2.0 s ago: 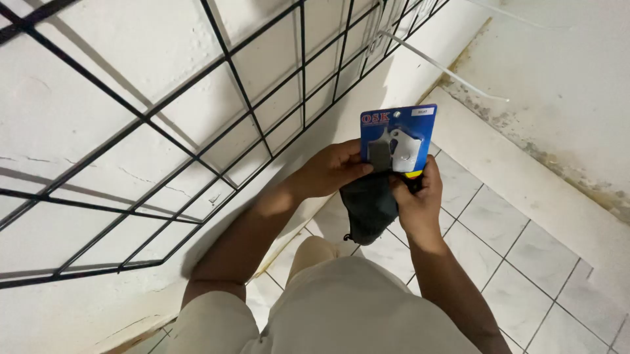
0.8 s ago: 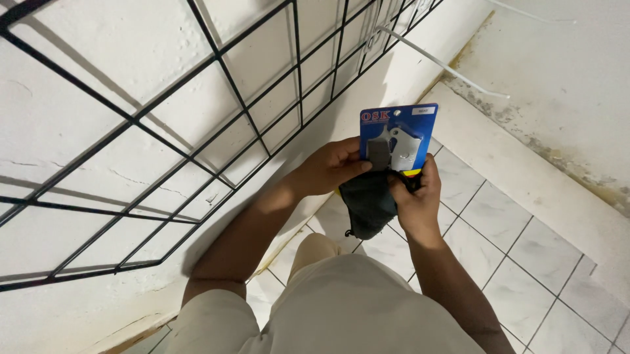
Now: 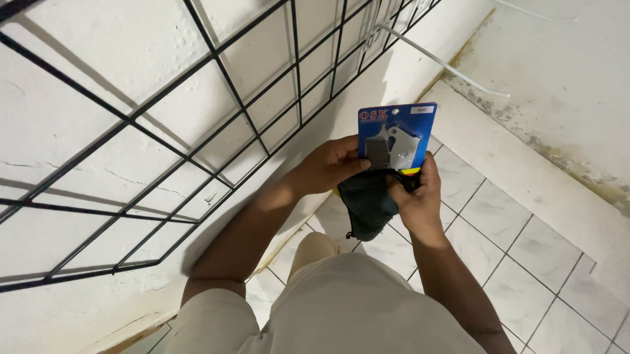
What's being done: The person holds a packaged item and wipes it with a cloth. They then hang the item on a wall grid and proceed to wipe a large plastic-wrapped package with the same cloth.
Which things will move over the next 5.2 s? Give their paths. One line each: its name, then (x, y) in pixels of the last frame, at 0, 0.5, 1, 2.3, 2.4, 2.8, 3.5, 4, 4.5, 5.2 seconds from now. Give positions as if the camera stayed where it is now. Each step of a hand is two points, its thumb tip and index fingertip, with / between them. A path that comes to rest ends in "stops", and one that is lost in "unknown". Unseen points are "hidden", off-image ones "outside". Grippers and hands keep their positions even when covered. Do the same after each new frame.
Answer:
blue OSK brake pad package: (394, 142) (396, 141) (395, 141) (398, 146) (397, 148) (398, 146) (394, 146) (406, 143) (410, 143) (413, 150)
dark cloth: (369, 204) (369, 204) (370, 204) (374, 209) (371, 206) (368, 210) (366, 206) (381, 210) (399, 190) (384, 207)
left hand: (365, 166)/(380, 144) (365, 168)/(381, 146) (367, 169)/(382, 149) (369, 169)/(384, 141) (368, 171)/(382, 145) (371, 175)/(377, 151) (368, 173)/(371, 159) (372, 163)/(381, 148) (377, 168)/(386, 157) (386, 177)/(382, 150)
right hand: (384, 178)/(401, 156) (387, 174)/(400, 156) (386, 176)/(401, 158) (372, 186)/(398, 161) (372, 186)/(399, 162) (375, 184)/(401, 161) (369, 187)/(404, 154) (405, 183)/(415, 163) (389, 185)/(460, 153) (401, 178)/(422, 173)

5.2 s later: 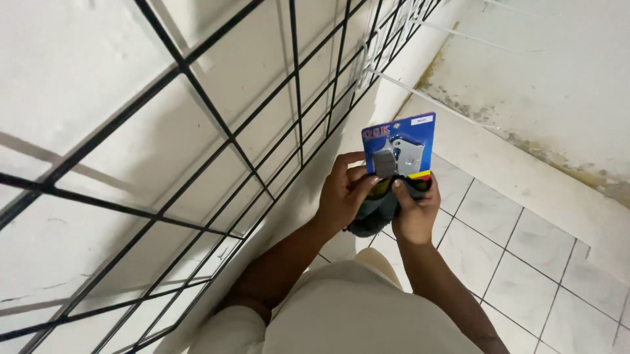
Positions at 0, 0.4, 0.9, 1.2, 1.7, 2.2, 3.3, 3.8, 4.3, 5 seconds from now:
left hand: (375, 180)/(369, 154) (376, 188)/(377, 157) (373, 189)/(372, 145) (375, 193)/(372, 145) (373, 202)/(376, 146) (370, 199)/(373, 143) (376, 191)/(378, 149) (365, 188)/(367, 149) stops
right hand: (390, 180)/(409, 174) (380, 186)/(420, 166) (406, 178)/(410, 171) (385, 181)/(435, 154) (380, 186)/(440, 150) (380, 187)/(444, 147) (377, 184)/(432, 146) (395, 183)/(436, 149) (404, 184)/(432, 152) (401, 188)/(435, 152)

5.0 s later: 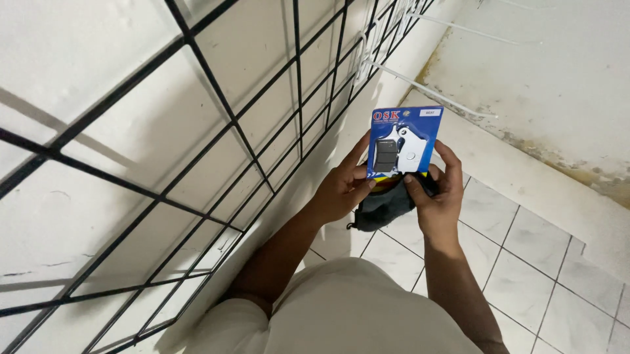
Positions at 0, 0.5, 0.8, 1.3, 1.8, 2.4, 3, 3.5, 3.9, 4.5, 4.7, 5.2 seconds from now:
left hand: (368, 184)/(367, 134) (370, 187)/(370, 134) (370, 190)/(372, 139) (369, 190)/(376, 133) (368, 188)/(375, 132) (369, 190)/(380, 134) (368, 188)/(378, 132) (371, 186)/(378, 134) (370, 184)/(373, 133) (371, 188)/(379, 131) (367, 193)/(375, 138) (367, 201)/(375, 142)
right hand: (404, 179)/(438, 141) (396, 178)/(446, 139) (403, 175)/(464, 141) (401, 175)/(459, 134) (400, 177)/(456, 133) (407, 174)/(459, 134) (396, 181)/(457, 136) (395, 180)/(450, 132) (399, 186)/(458, 133) (385, 178)/(454, 130) (375, 182)/(450, 131) (372, 190)/(443, 135)

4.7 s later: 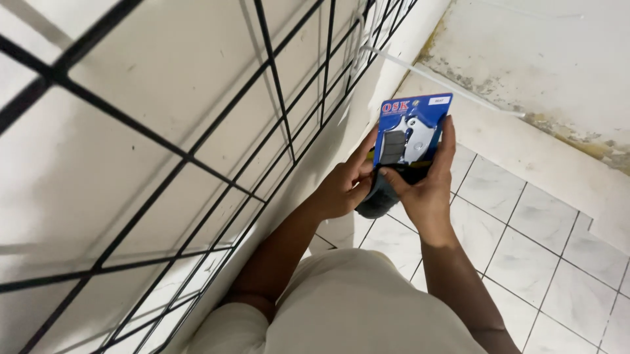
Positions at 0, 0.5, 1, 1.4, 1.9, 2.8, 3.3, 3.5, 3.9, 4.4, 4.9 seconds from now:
dark cloth: (384, 193) (375, 202) (381, 201) (384, 205) (384, 209) (383, 207) (382, 207) (381, 208) (380, 208) (378, 207) (374, 211)
right hand: (374, 172)/(452, 119) (371, 181)/(444, 123) (370, 187)/(435, 126) (380, 187)/(437, 123) (409, 177)/(436, 123) (386, 181)/(447, 126) (386, 181)/(453, 129) (383, 181)/(450, 129) (389, 182)/(451, 130) (398, 177)/(449, 132) (402, 178)/(453, 141)

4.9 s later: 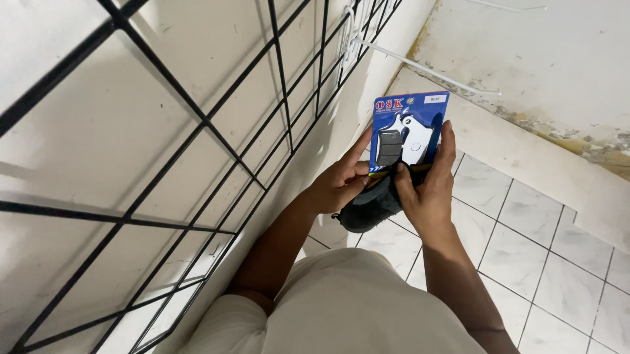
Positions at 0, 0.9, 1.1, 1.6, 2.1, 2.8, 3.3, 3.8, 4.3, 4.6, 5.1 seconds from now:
dark cloth: (373, 203) (375, 200) (374, 201) (375, 198) (383, 200) (386, 200) (380, 199) (377, 202) (383, 193) (381, 198) (379, 197)
right hand: (400, 168)/(450, 126) (379, 171)/(446, 119) (375, 170)/(448, 114) (373, 176)/(440, 113) (381, 183)/(442, 114) (392, 177)/(441, 110) (379, 170)/(439, 113) (382, 171)/(442, 115) (398, 168)/(459, 115) (390, 173)/(454, 115) (390, 167)/(447, 115)

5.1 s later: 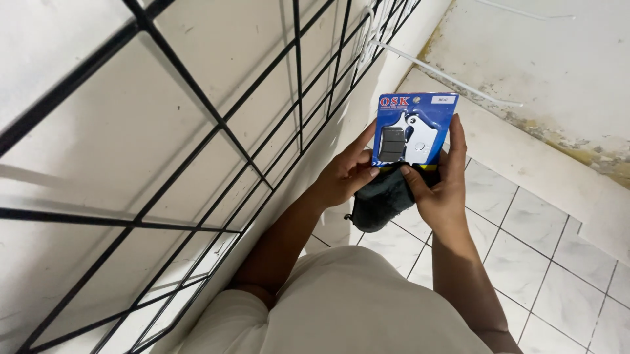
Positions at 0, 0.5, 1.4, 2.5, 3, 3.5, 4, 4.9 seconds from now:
dark cloth: (385, 197) (379, 196) (385, 194) (395, 195) (401, 196) (398, 200) (403, 185) (403, 189)
right hand: (397, 166)/(456, 116) (409, 161)/(458, 113) (382, 175)/(469, 123) (409, 174)/(463, 118) (418, 175)/(455, 118) (431, 162)/(452, 149) (427, 159)/(447, 129) (429, 155)/(457, 127)

